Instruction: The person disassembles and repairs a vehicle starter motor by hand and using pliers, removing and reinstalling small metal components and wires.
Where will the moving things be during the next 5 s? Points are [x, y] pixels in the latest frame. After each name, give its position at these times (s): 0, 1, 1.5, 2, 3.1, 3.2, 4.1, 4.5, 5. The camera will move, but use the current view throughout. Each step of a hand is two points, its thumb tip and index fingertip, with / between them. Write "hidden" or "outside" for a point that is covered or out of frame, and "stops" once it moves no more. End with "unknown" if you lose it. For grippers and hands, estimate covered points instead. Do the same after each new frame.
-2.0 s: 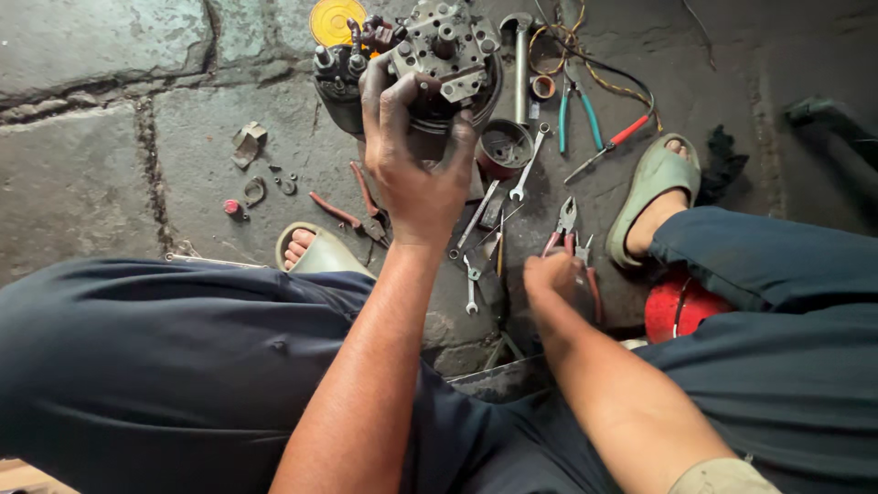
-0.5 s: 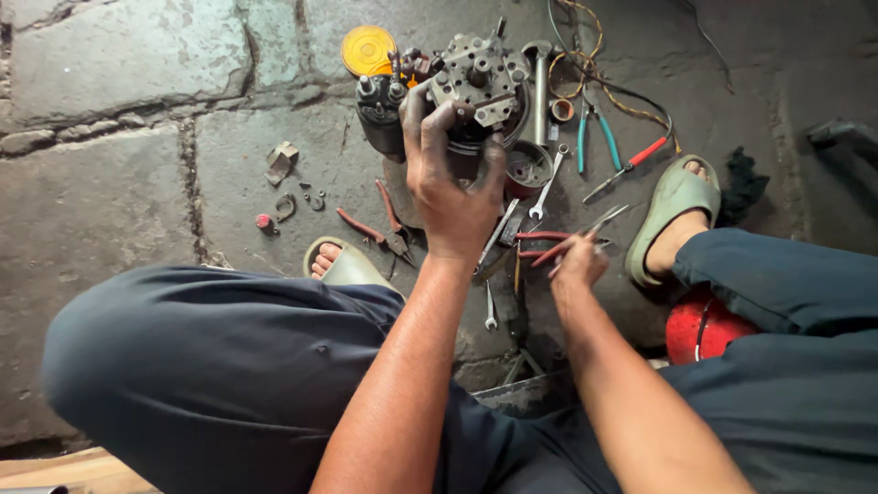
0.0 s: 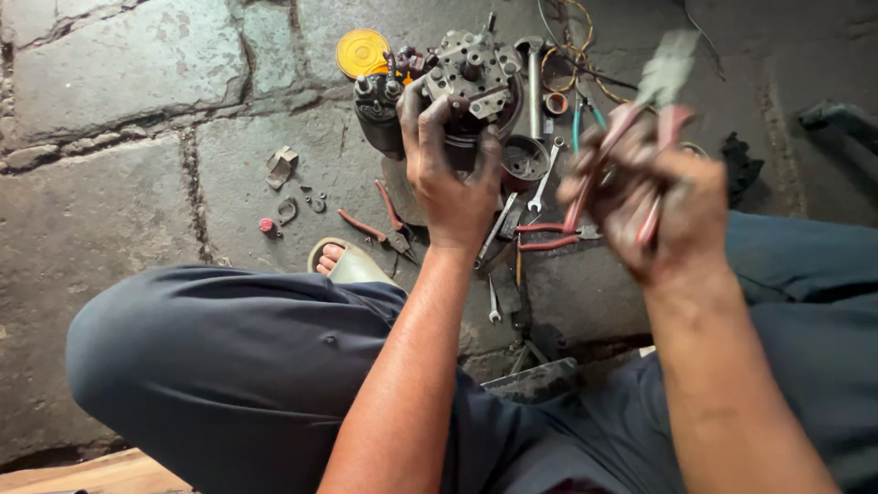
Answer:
red-handled long-nose pliers: [648, 123] [545, 192] [561, 115] [571, 109] [590, 99] [590, 98] [567, 92] [553, 94] [558, 89]
left hand: [486, 129]/[450, 96] [481, 138]/[446, 100] [488, 146]/[449, 108] [497, 147]/[449, 58] [482, 139]/[518, 54] [482, 141]/[518, 56] [488, 139]/[446, 89] [479, 142]/[440, 100] [478, 138]/[445, 96]
right hand: [628, 167]/[608, 130] [546, 248]/[523, 230] [510, 153]/[511, 145] [512, 147]/[522, 144] [513, 133]/[519, 142] [512, 132]/[521, 145] [505, 132]/[508, 128] [496, 137]/[501, 128] [496, 128]/[509, 128]

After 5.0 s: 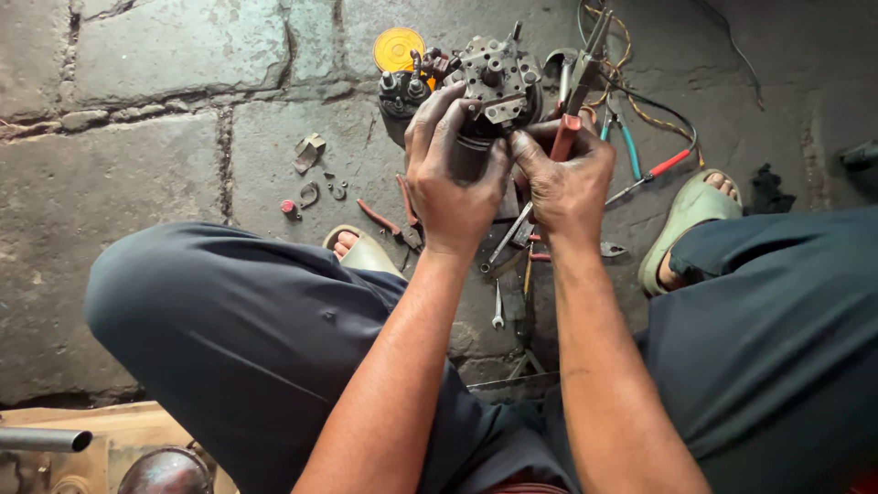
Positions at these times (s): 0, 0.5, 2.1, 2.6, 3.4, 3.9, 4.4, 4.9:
red-handled long-nose pliers: [573, 102] [554, 99] hidden [534, 109] [533, 307] stops
flat metal file: hidden hidden hidden hidden hidden hidden [551, 205] [523, 184]
left hand: [494, 142]/[467, 99] [498, 146]/[468, 110] [515, 143]/[443, 92] [479, 111]/[418, 64] [502, 173]/[472, 132] [502, 162]/[471, 121] stops
right hand: [513, 135]/[526, 136] [514, 139]/[540, 85] [508, 137]/[506, 153] [523, 131]/[526, 125] [508, 280]/[521, 281] [510, 262]/[515, 269] [558, 183]/[539, 197] [523, 173]/[509, 195]

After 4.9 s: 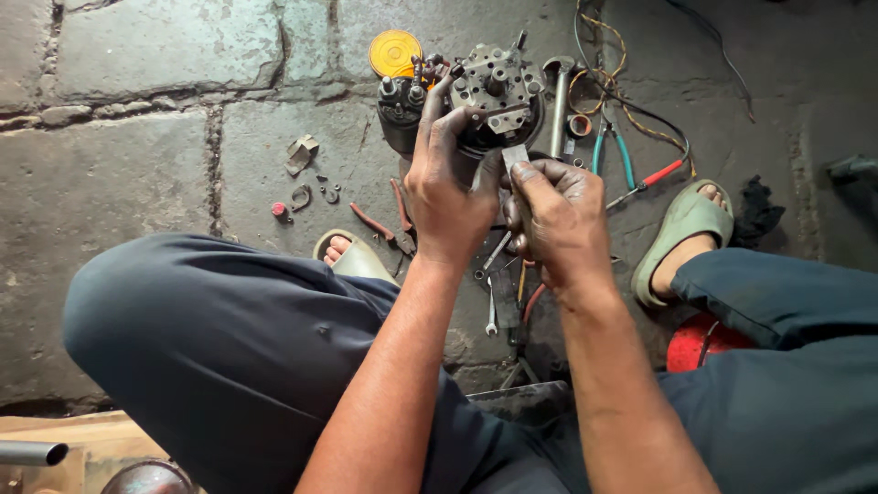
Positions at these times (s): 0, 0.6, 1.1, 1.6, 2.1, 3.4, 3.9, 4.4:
flat metal file: [520, 176] [513, 165] [516, 157] [528, 167] [533, 172] [580, 169] [589, 149] [588, 153]
small metal brush-holder piece: hidden hidden hidden hidden hidden [483, 162] [505, 143] [509, 152]
left hand: [494, 152]/[469, 111] [491, 151]/[470, 114] [493, 148]/[472, 112] [497, 148]/[469, 112] [501, 148]/[471, 109] [484, 154]/[483, 165] [508, 147]/[515, 166] [509, 155]/[512, 172]
right hand: [521, 164]/[505, 187] [511, 153]/[502, 178] [517, 155]/[507, 179] [529, 159]/[516, 183] [527, 178]/[527, 180] [547, 180]/[551, 180] [557, 149]/[558, 157] [557, 154]/[556, 159]

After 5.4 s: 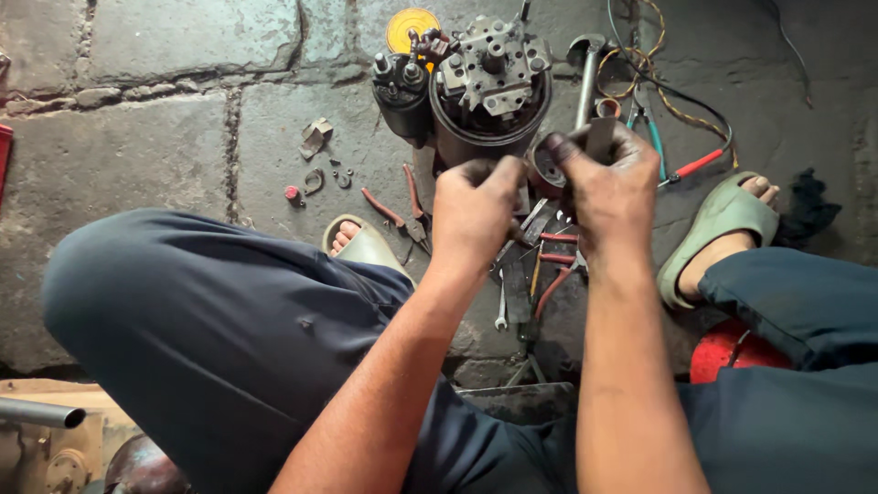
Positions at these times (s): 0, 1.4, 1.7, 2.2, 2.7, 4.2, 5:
red-handled combination pliers: [561, 248] [561, 248] [580, 225] [592, 224] [555, 90] [581, 225] [588, 238]
small metal brush-holder piece: hidden hidden hidden hidden hidden [539, 173] [570, 181]
left hand: [521, 159]/[523, 184] [546, 218]/[541, 202] [550, 227]/[530, 222] [551, 232]/[540, 227] [554, 132]/[582, 137] [539, 174]/[570, 174] [567, 203]/[572, 198]
right hand: [558, 143]/[565, 147] [583, 254]/[591, 262] [570, 233]/[599, 256] [591, 221]/[594, 242] [658, 231]/[645, 190] [620, 309]/[584, 282] [624, 303]/[594, 278]

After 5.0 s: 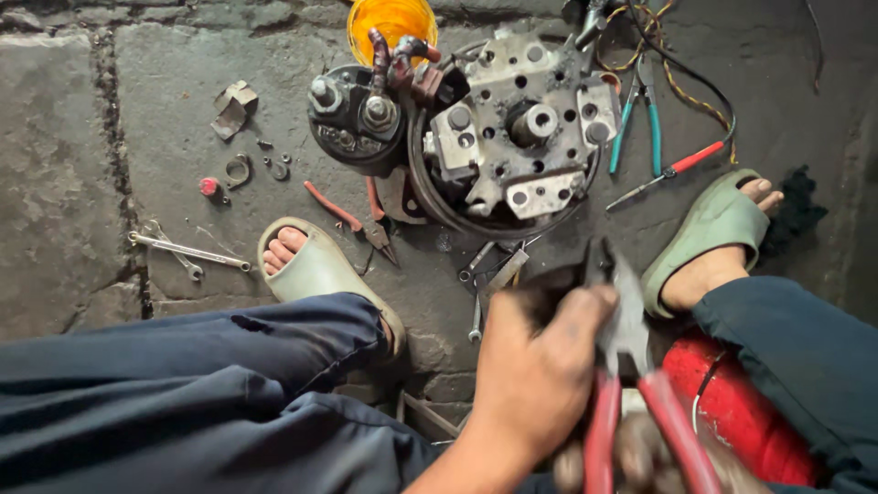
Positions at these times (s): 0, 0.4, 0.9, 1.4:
red-handled combination pliers: [628, 370] [632, 287] [612, 314] [569, 372]
small metal brush-holder piece: [599, 255] [594, 242] [586, 222] [576, 198]
left hand: [601, 308]/[604, 290] [587, 275]/[594, 242] [625, 264]/[613, 239] [566, 221]/[568, 205]
right hand: [669, 464]/[620, 399] [606, 291]/[598, 290] [606, 213]/[594, 204] [586, 238]/[590, 209]

